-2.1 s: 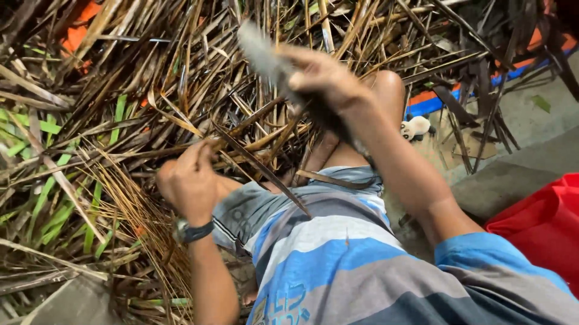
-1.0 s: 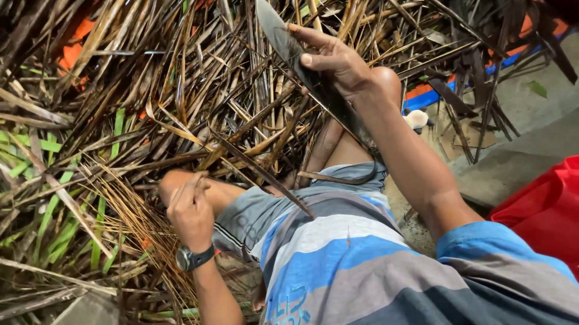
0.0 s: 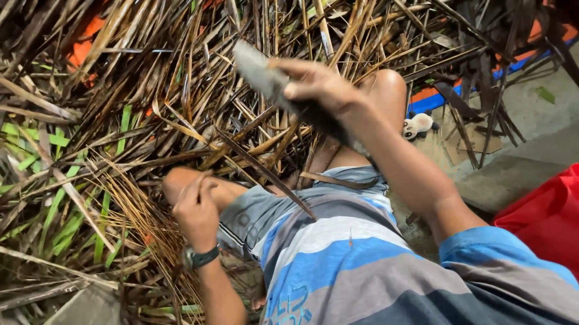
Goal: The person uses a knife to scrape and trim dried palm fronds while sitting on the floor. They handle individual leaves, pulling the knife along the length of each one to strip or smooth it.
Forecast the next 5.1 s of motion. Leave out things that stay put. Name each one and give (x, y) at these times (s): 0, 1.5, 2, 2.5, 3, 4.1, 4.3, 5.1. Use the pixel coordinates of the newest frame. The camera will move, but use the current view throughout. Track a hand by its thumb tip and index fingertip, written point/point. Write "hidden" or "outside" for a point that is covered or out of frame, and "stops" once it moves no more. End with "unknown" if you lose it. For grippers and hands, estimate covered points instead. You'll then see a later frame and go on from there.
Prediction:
large knife: (300, 107) (316, 91) (344, 74) (324, 93) (314, 96) (294, 121) (321, 81) (307, 99)
thin palm leaf rib: (233, 140) (228, 152) (236, 154) (244, 156) (252, 158) (250, 102) (274, 97) (274, 102)
left hand: (208, 181)/(209, 175) (194, 212)/(196, 205) (106, 240)/(115, 241) (91, 190)/(112, 175) (220, 180)/(217, 171) (250, 111)/(257, 109) (252, 116)/(260, 124) (259, 122)/(266, 129)
right hand: (285, 93)/(265, 66) (302, 72)/(287, 38) (329, 43)/(320, 2) (308, 80)/(290, 46) (299, 84)/(282, 50) (274, 106)/(256, 74) (301, 61)/(289, 19) (282, 88)/(269, 70)

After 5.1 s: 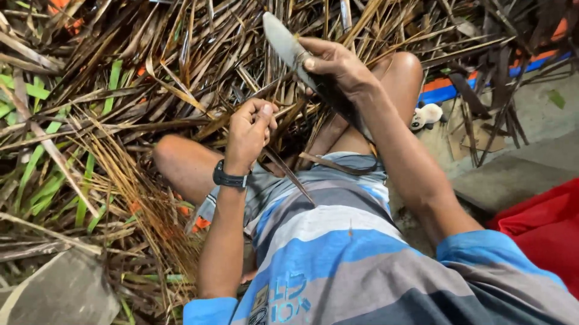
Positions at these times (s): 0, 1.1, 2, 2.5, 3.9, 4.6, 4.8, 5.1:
large knife: (324, 87) (328, 90) (330, 106) (309, 119) (344, 104) (336, 96) (343, 93) (343, 43)
thin palm leaf rib: (288, 87) (281, 104) (289, 113) (280, 124) hidden hidden hidden hidden
left hand: (269, 107)/(275, 115) (261, 125)/(262, 127) (272, 129)/(278, 125) (265, 140)/(270, 137) outside outside unknown
right hand: (300, 73)/(286, 50) (310, 74)/(295, 42) (302, 88)/(290, 67) (287, 102)/(274, 85) (318, 61)/(312, 54) (313, 66)/(304, 51) (317, 56)/(305, 39) (335, 5)/outside

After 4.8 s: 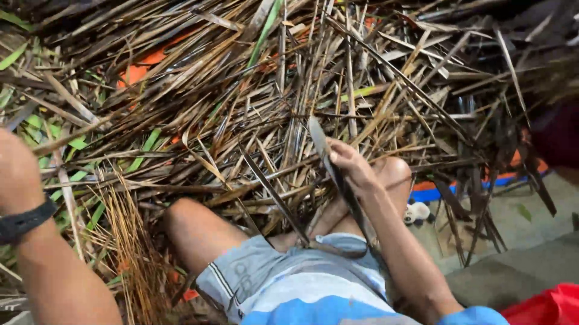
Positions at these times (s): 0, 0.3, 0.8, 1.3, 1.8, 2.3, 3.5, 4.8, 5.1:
large knife: (346, 190) (350, 156) (314, 181) (297, 193) (298, 186) (321, 175) (329, 168) (304, 192) (343, 172)
long tan palm leaf: (148, 48) (205, 94) (291, 112) (283, 112) (322, 122) (316, 128) (354, 124) (305, 130) (318, 141)
right hand: (327, 158)/(317, 142) (347, 130)/(344, 114) (300, 164)/(293, 139) (288, 181)/(275, 153) (290, 170)/(279, 149) (311, 154)/(305, 134) (325, 152)/(323, 135) (297, 177)/(288, 155) (330, 148)/(326, 124)

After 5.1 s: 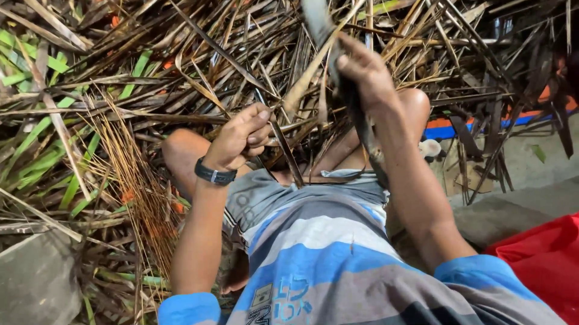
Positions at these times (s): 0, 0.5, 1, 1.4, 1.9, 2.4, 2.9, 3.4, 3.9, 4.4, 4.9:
large knife: (348, 95) (345, 102) (315, 123) (364, 99) (322, 112) (339, 109) (343, 109) (365, 101) (353, 105) (390, 100) (331, 116)
long tan palm leaf: (321, 56) (350, 40) (326, 48) (348, 59) (312, 39) (322, 42) (325, 58) (352, 61) (353, 74) (374, 72) (339, 73)
left hand: (267, 114)/(269, 121) (272, 108)/(278, 107) (270, 106)/(277, 98) (258, 117)/(268, 116) (271, 105)/(273, 101) (268, 105)/(271, 106) (266, 116)/(264, 109) (255, 124)/(259, 117) (254, 122)/(255, 116) (231, 129)/(233, 125) (254, 116)/(257, 112)
right hand: (335, 63)/(332, 37) (331, 64)/(322, 46) (307, 107)/(293, 80) (354, 62)/(355, 29) (311, 99)/(303, 63) (324, 88)/(324, 50) (329, 87)/(323, 50) (358, 66)/(356, 30) (341, 83)/(339, 59) (385, 54)/(390, 28) (327, 102)/(316, 72)

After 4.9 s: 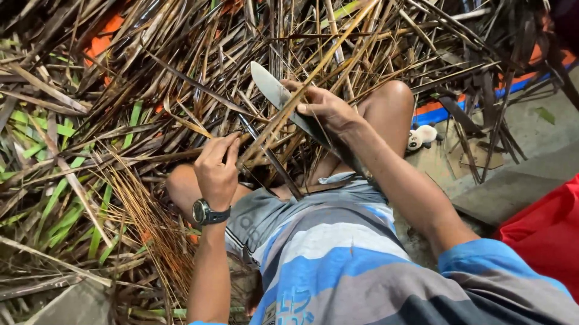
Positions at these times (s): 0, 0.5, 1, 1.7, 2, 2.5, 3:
large knife: (309, 125) (369, 93) (323, 120) (337, 115) (360, 102) (378, 95) (326, 110)
long tan palm leaf: (308, 83) (351, 75) (301, 77) (320, 90) (334, 106) (240, 184) (230, 131)
left hand: (236, 140)/(238, 135) (224, 156)/(225, 149) (231, 153)/(230, 148) (267, 128)/(272, 128) (247, 142)/(252, 140) (156, 184)/(160, 180) (218, 132)/(222, 125)
right hand: (301, 113)/(286, 86) (355, 55)/(356, 24) (310, 103)/(302, 72) (320, 92)/(314, 61) (346, 72)/(342, 40) (374, 54)/(380, 22) (314, 87)/(301, 60)

